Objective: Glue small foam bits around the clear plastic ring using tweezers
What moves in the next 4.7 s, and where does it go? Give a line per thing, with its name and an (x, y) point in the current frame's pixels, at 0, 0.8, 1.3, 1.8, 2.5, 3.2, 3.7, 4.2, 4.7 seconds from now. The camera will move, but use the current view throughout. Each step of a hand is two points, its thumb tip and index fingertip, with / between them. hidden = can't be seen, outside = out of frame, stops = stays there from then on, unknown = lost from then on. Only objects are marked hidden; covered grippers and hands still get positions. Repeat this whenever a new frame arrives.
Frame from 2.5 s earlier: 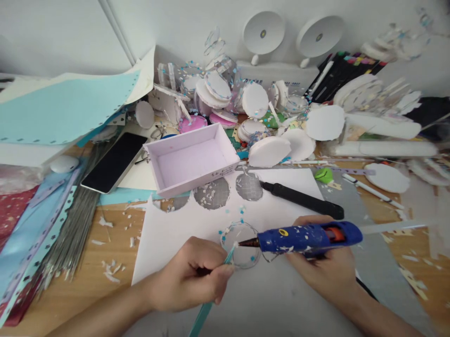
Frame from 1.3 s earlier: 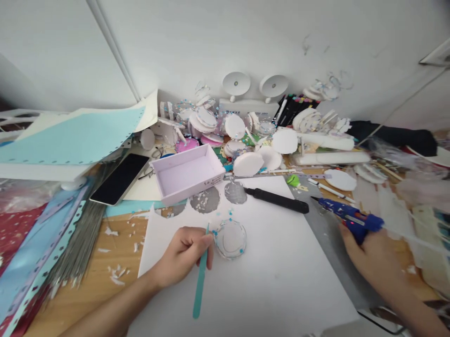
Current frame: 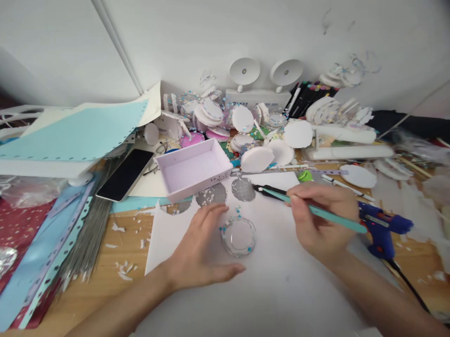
teal tweezers: (314, 211) (282, 248) (274, 251) (272, 246) (300, 213) (271, 236) (265, 243) (264, 243) (276, 200)
clear plastic ring with foam base and blue and white bits: (238, 236) (231, 232) (230, 232) (228, 231) (229, 230) (235, 231) (235, 235) (235, 236) (237, 250)
small white foam bit: (260, 188) (234, 244) (229, 246) (227, 244) hidden hidden hidden hidden hidden
left hand: (241, 264)/(232, 209) (246, 257)/(228, 215) (245, 256)/(227, 215) (242, 252)/(224, 212) (236, 251)/(221, 213) (226, 254)/(231, 211) (231, 257)/(233, 216) (230, 260)/(236, 209) (227, 279)/(242, 223)
right hand: (293, 195)/(293, 197) (270, 245)/(269, 244) (260, 250)/(259, 250) (256, 247)/(257, 238) (290, 204)/(291, 208) (252, 218)/(250, 233) (247, 228)/(259, 246) (246, 227)/(258, 248) (267, 194)/(269, 203)

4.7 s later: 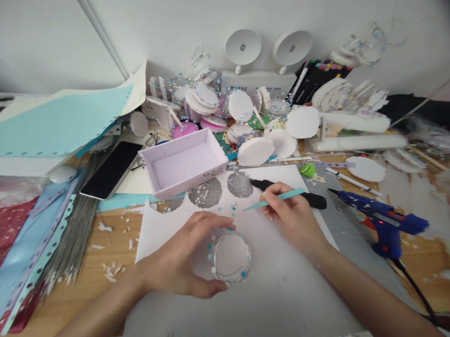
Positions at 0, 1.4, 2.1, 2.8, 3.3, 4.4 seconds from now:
teal tweezers: (275, 198) (291, 206) (278, 250) (286, 241) (276, 244) (287, 265)
clear plastic ring with foam base and blue and white bits: (230, 256) (220, 220) (220, 211) stops
small white foam bit: hidden hidden (226, 245) (222, 241) (226, 245) (248, 236)
left hand: (219, 285)/(235, 225) (222, 245)/(218, 204) (222, 250)/(228, 241) (215, 242)/(226, 244) (217, 246)/(227, 247) (243, 261)/(257, 277)
right hand: (264, 192)/(266, 202) (287, 201)/(295, 210) (263, 251)/(273, 258) (272, 240)/(280, 248) (265, 241)/(279, 251) (279, 268)/(300, 302)

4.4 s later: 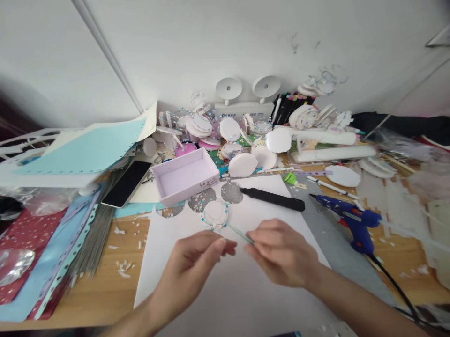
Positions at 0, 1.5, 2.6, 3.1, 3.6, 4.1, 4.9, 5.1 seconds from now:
blue hot glue gun: (353, 216) hidden (271, 217) (267, 218) (349, 196) (342, 210) stops
teal tweezers: (253, 242) (212, 263) (209, 258) (208, 259) (208, 262) (209, 263) (223, 265) (261, 248)
small white foam bit: (227, 224) hidden (221, 229) (222, 228) hidden hidden (209, 228) (227, 223)
left hand: (222, 240)/(234, 254) (219, 239)/(211, 261) (218, 240)/(206, 260) (219, 241)/(205, 260) (217, 239)/(209, 262) (217, 239)/(212, 262) (212, 239)/(203, 260) (207, 237)/(211, 233)

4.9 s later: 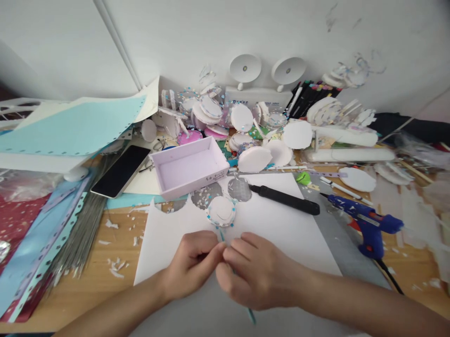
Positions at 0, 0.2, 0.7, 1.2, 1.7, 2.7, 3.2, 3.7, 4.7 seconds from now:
teal tweezers: (236, 276) (283, 260) (283, 245) (280, 252) (283, 253) (270, 228) (269, 230) (271, 234) (268, 232)
clear plastic ring with foam base and blue and white bits: (221, 212) (221, 212) (221, 220) (221, 226) (227, 241) (230, 243) (232, 224) (229, 228) (231, 244)
small white foam bit: (218, 230) (241, 225) (237, 231) (235, 234) hidden hidden hidden hidden hidden
left hand: (222, 243)/(211, 267) (215, 240)/(221, 235) (217, 233)/(220, 229) (218, 240)/(222, 233) (218, 236)/(220, 233) (220, 237)/(221, 238) (219, 241)/(225, 236) (218, 243)/(224, 237) (220, 242)/(222, 240)
right hand: (230, 264)/(226, 274) (264, 247)/(276, 264) (271, 237)/(282, 243) (266, 244)/(278, 250) (274, 250)/(280, 255) (267, 231)/(261, 227) (266, 226)/(263, 229) (264, 232)/(260, 233) (265, 235)/(266, 230)

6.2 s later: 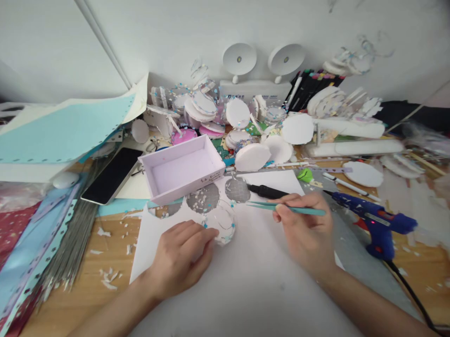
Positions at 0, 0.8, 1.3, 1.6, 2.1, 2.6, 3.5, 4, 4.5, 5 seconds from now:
blue hot glue gun: (375, 218) (375, 218) (375, 218) (375, 218) (375, 218) (375, 218) (375, 218) (375, 218) (375, 218) (438, 217)
teal tweezers: (287, 208) (255, 223) (281, 209) (275, 218) (273, 235) (267, 242) (269, 260) (224, 292) (218, 303) (215, 301)
clear plastic ring with foam base and blue and white bits: (219, 226) (202, 216) (215, 218) (219, 220) stops
small white foam bit: hidden hidden hidden hidden (230, 240) (222, 246) (226, 230) (207, 248) (215, 248) (217, 246)
left hand: (207, 240)/(219, 235) (182, 224)/(183, 217) (196, 227)/(202, 220) (200, 231)/(211, 225) (213, 251)/(222, 248) (215, 248)/(223, 249) (231, 261)/(238, 279) (225, 265)/(204, 300) (227, 276)/(216, 306) (223, 272)/(196, 289)
right hand: (280, 208)/(292, 208) (249, 225)/(249, 229) (280, 210)/(289, 211) (275, 219)/(286, 220) (270, 237)/(281, 236) (260, 245)/(272, 244) (259, 260)/(260, 274) (314, 299)/(296, 291) (359, 234)/(377, 240) (374, 223)/(394, 242)

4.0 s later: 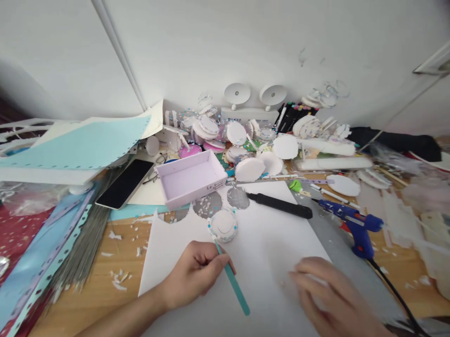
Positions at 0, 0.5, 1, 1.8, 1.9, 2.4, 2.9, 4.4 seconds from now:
blue hot glue gun: (354, 220) (354, 220) (391, 211) (287, 247) (288, 246) (286, 245) (285, 246) (351, 216)
teal tweezers: (232, 278) (226, 289) (224, 288) (220, 290) (220, 290) (220, 292) (219, 292) (226, 290)
small white foam bit: (216, 242) (222, 243) (224, 241) (230, 250) (230, 250) (231, 252) (231, 252) (222, 241)
left hand: (232, 254)/(214, 288) (233, 265)/(224, 293) (230, 263)/(206, 278) (226, 274)/(201, 273) (226, 274)/(202, 274) (225, 276)/(202, 276) (226, 275)/(202, 276) (231, 260)/(208, 286)
right hand: (308, 285)/(292, 278) (345, 235)/(360, 240) (351, 221)/(367, 235) (273, 251)/(279, 244) stops

